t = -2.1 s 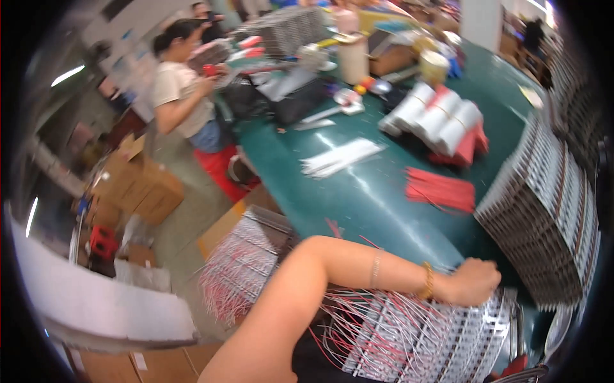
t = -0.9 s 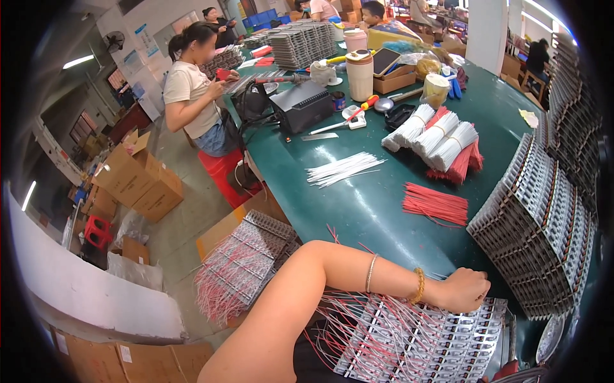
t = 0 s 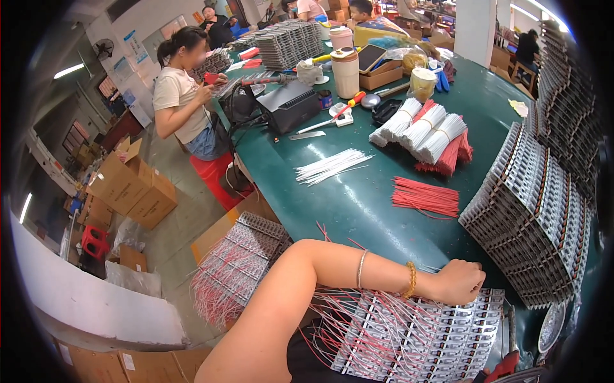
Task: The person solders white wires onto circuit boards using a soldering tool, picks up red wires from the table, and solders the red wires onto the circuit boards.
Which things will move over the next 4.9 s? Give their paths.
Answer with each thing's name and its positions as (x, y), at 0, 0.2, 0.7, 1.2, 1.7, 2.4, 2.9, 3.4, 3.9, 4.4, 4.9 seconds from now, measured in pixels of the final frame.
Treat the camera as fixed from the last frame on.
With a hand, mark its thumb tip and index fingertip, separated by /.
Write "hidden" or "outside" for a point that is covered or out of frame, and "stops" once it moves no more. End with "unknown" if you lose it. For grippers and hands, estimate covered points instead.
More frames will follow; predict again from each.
left hand: (473, 290)/(470, 287) (473, 290)/(470, 288) (474, 289)/(471, 287) (475, 289)/(473, 286) (483, 278)/(481, 274) (496, 283)/(495, 275) (228, 160)/(227, 162) (121, 206)/(123, 211) (440, 241)/(430, 237) (439, 276)/(434, 267) (445, 272)/(440, 265)
right hand: outside/(492, 370) (487, 382)/(497, 363) outside/(487, 372) outside (486, 352)/(464, 357) (497, 340)/(481, 351) (501, 346)/(488, 358) (490, 369)/(477, 380) outside outside outside

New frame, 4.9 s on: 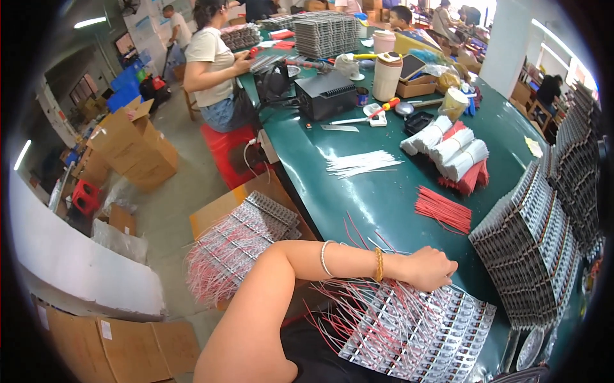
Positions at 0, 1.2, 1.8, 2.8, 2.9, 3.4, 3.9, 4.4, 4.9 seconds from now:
red soldering gun: hidden hidden hidden hidden (495, 377) outside outside hidden outside
single white wire: hidden hidden (209, 145) hidden hidden hidden hidden (446, 285) (456, 258)
left hand: (446, 284)/(443, 277) (444, 277)/(438, 279) (179, 95)/(185, 92) (454, 285)/(451, 282) (453, 285)/(451, 282) (456, 287)/(453, 283) (442, 285)/(445, 282) (447, 279)/(444, 277) (460, 266)/(458, 264)
right hand: outside (459, 375)/(450, 377) outside outside outside outside outside unknown

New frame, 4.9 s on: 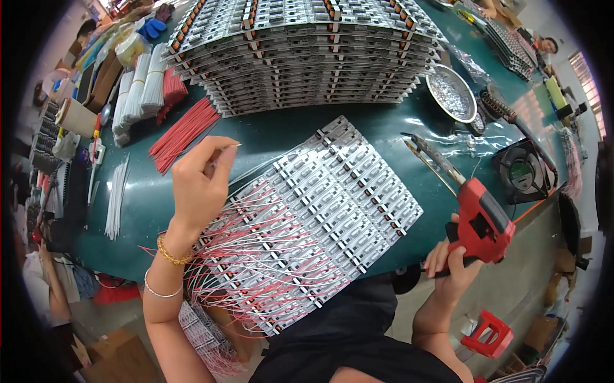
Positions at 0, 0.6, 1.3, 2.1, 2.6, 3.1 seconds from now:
red soldering gun: (479, 215) (430, 219) (442, 215) (430, 202) hidden hidden
single white wire: (219, 153) (302, 168) (306, 159) (311, 150) hidden hidden
left hand: (232, 152)/(231, 152) (307, 165)/(301, 163) unknown
right hand: (464, 239)/(456, 211) (412, 261)/(407, 241) (430, 254)/(417, 223) (425, 243)/(410, 212) (387, 166)/(384, 182) (418, 175)/(413, 187)

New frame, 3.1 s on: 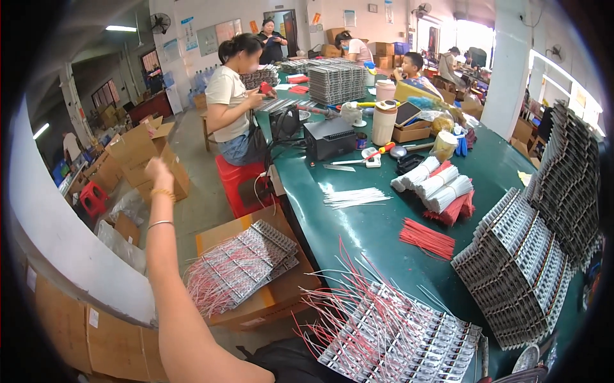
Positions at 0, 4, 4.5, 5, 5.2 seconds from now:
left hand: (160, 157)/(161, 158) (418, 254)/(418, 252) (437, 291)/(432, 292) (425, 310)/(421, 308) (423, 309)/(424, 305)

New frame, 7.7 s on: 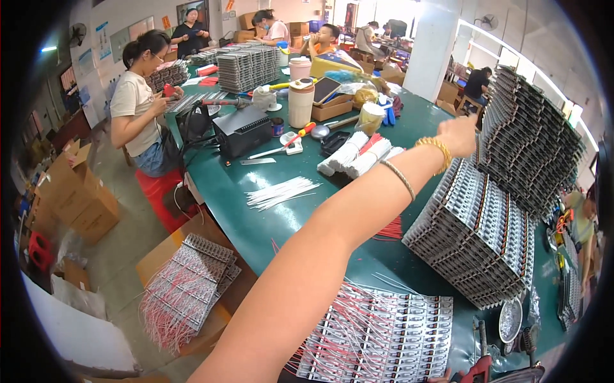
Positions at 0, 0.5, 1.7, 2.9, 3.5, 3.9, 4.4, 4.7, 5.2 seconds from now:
red soldering gun: (481, 369) hidden (474, 382) (473, 381) (472, 381) (473, 382) (471, 382) outside outside
small bunch of white wires: hidden hidden hidden (294, 184) (293, 168) (292, 146) (352, 224) (416, 305) (416, 307)
left hand: (467, 143)/(471, 120) (459, 234)/(450, 242) (381, 298)/(386, 291) (284, 194)/(289, 182) (290, 170)/(286, 169) (301, 182)/(299, 175) (351, 229)/(343, 226) (419, 311)/(414, 305) (420, 312)/(414, 307)
right hand: (478, 341)/(478, 328) (465, 318)/(465, 303) outside/(457, 376) outside/(460, 372) outside/(459, 372) outside/(460, 371) outside/(457, 373) outside/(458, 380) outside

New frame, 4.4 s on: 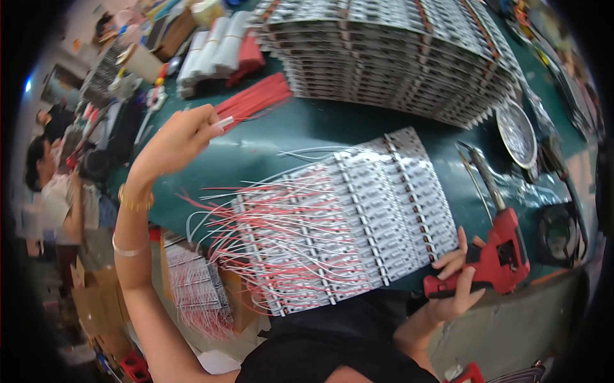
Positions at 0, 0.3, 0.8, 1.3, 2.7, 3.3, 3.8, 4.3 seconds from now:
red soldering gun: (503, 249) (513, 264) (480, 276) (462, 268) (468, 279) (476, 276) (463, 284) (455, 286)
small bunch of white wires: (217, 124) (354, 167) (365, 166) (377, 170) (354, 164) (367, 173) (375, 173) (380, 177)
left hand: (219, 130)/(210, 134) (364, 173)/(352, 167) (374, 170)/(364, 167) (373, 176)/(364, 171) (366, 165)/(361, 159) (372, 179)/(360, 176) (379, 180)/(369, 176) (379, 183)/(370, 180)
right hand: (474, 266)/(478, 235) (478, 281)/(483, 246) (451, 310)/(455, 264) (437, 301)/(433, 272) (446, 309)/(445, 268) (455, 305)/(448, 265) (442, 318)/(439, 272) (425, 314)/(429, 280)

